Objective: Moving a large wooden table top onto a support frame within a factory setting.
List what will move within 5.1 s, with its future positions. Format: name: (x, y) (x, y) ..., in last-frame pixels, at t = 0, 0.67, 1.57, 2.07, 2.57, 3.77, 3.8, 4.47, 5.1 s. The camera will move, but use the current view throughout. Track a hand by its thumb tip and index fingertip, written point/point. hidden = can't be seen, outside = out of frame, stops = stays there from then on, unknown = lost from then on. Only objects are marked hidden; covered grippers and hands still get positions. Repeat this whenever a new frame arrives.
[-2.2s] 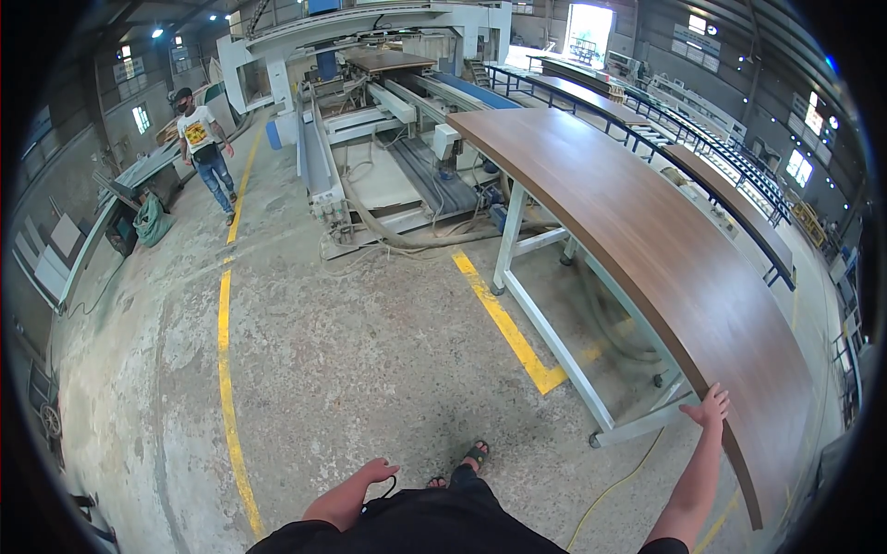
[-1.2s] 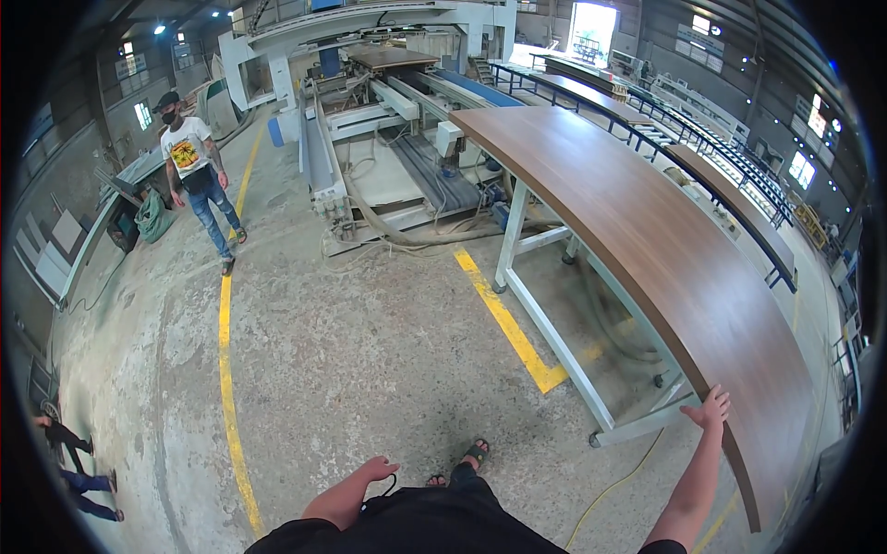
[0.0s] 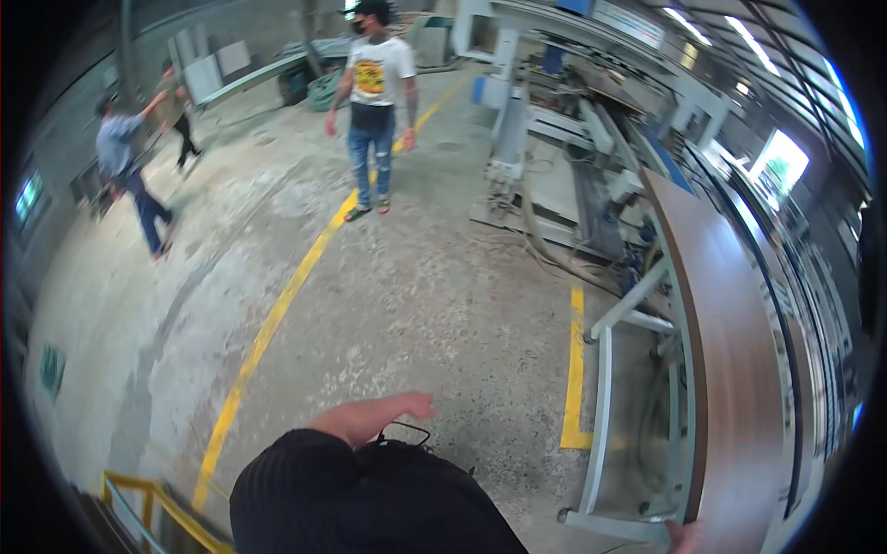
large brown wooden table top: (728, 325) (722, 372) (746, 426) (743, 447) (741, 463) (738, 440) (742, 441) (746, 416) (743, 403)
right hand: (672, 521)/(699, 520) (693, 543)/(690, 546) (684, 542)/(708, 534) stops

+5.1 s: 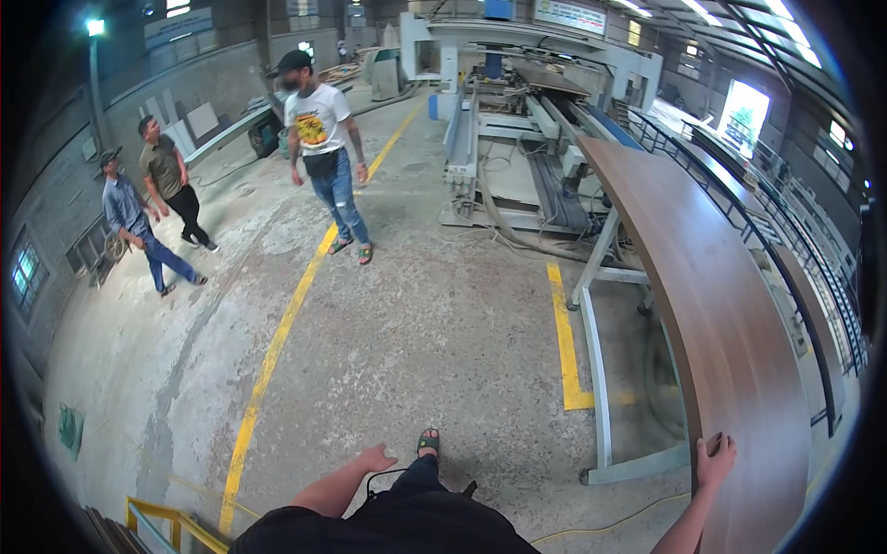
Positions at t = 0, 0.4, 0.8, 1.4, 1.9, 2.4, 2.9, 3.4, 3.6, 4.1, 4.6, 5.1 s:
large brown wooden table top: (710, 284) (728, 308) (737, 318) (754, 357) (755, 361) (752, 348) (739, 327) (739, 324) (739, 322) (738, 320) (735, 319) (724, 312)
left hand: (399, 460)/(381, 444) (383, 471)/(367, 458) (393, 467)/(379, 453) (389, 468)/(383, 461) (392, 475)/(382, 469) (390, 469)/(378, 458) (394, 469)/(381, 458) (397, 468)/(384, 456) stops

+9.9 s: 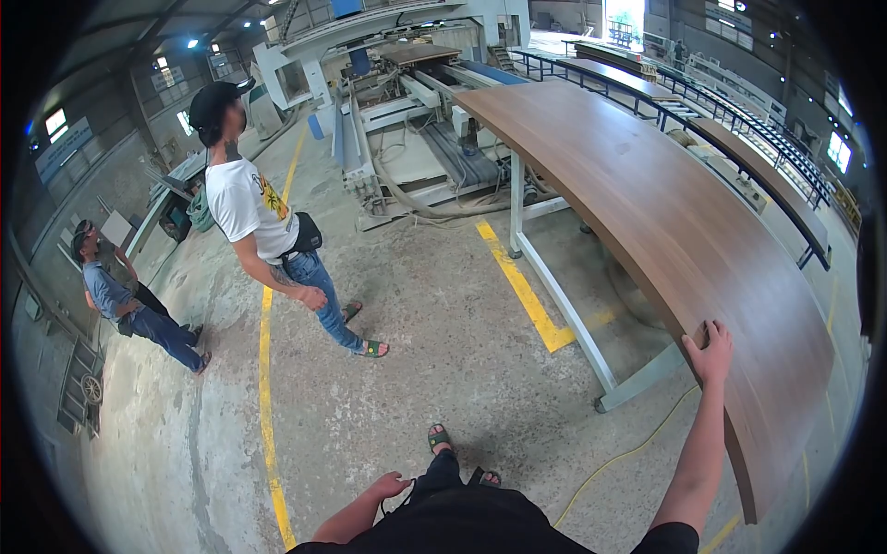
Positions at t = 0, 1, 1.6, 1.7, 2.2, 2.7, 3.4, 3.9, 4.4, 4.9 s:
large brown wooden table top: (661, 206) hidden (661, 207) (662, 207) (667, 207) (732, 277) (758, 322) (766, 327) (769, 330) (767, 300)

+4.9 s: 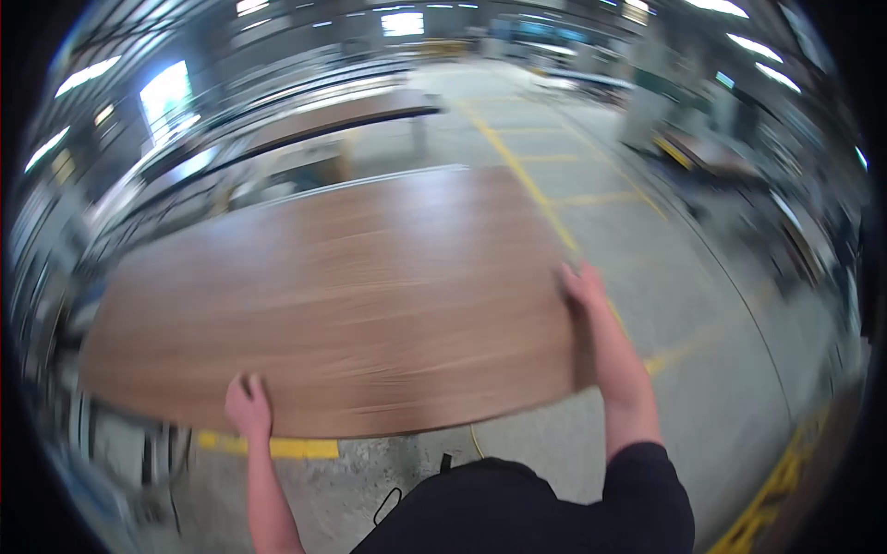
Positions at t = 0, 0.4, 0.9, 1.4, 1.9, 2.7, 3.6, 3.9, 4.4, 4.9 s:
large brown wooden table top: (360, 298) (294, 289) (263, 310) (279, 309) (260, 326) (263, 329) (262, 329) (255, 334) (244, 340) (233, 341)
left hand: (249, 383)/(237, 381) (272, 376)/(259, 381) (322, 392)/(297, 392) outside outside outside outside outside outside outside
right hand: (555, 267)/(573, 261) (540, 263)/(551, 244) (535, 264)/(544, 250) (543, 262)/(558, 251) (537, 252)/(552, 243) (537, 254)/(549, 247) (535, 256)/(548, 248) (532, 256)/(545, 248) (528, 268)/(534, 252) (532, 267)/(528, 248)

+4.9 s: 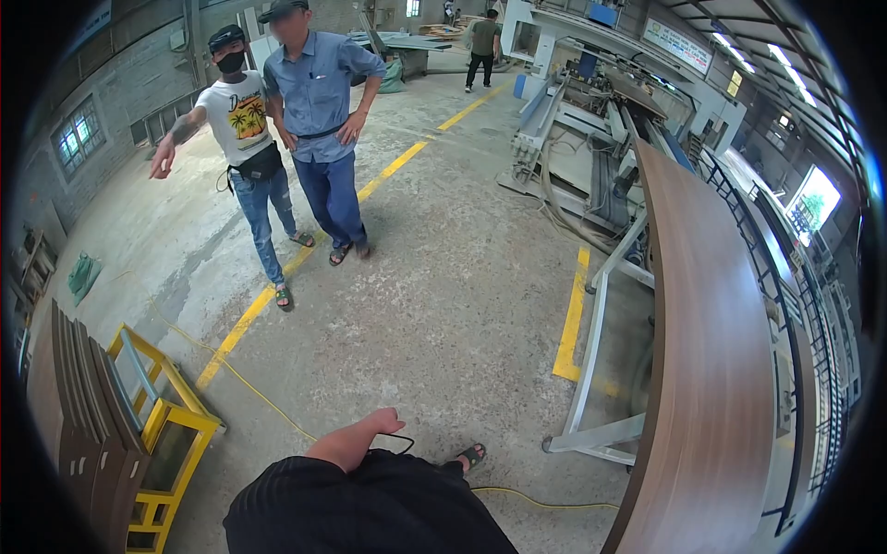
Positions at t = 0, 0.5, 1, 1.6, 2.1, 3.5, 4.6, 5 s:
large brown wooden table top: (711, 325) (721, 353) (719, 455) (708, 491) (709, 503) (722, 463) (737, 410) (731, 410)
left hand: (406, 424)/(394, 420) (395, 417)/(383, 413) (543, 376)/(539, 370) (712, 391)/(712, 378) (717, 414)/(714, 400) (717, 401)/(709, 391) stops

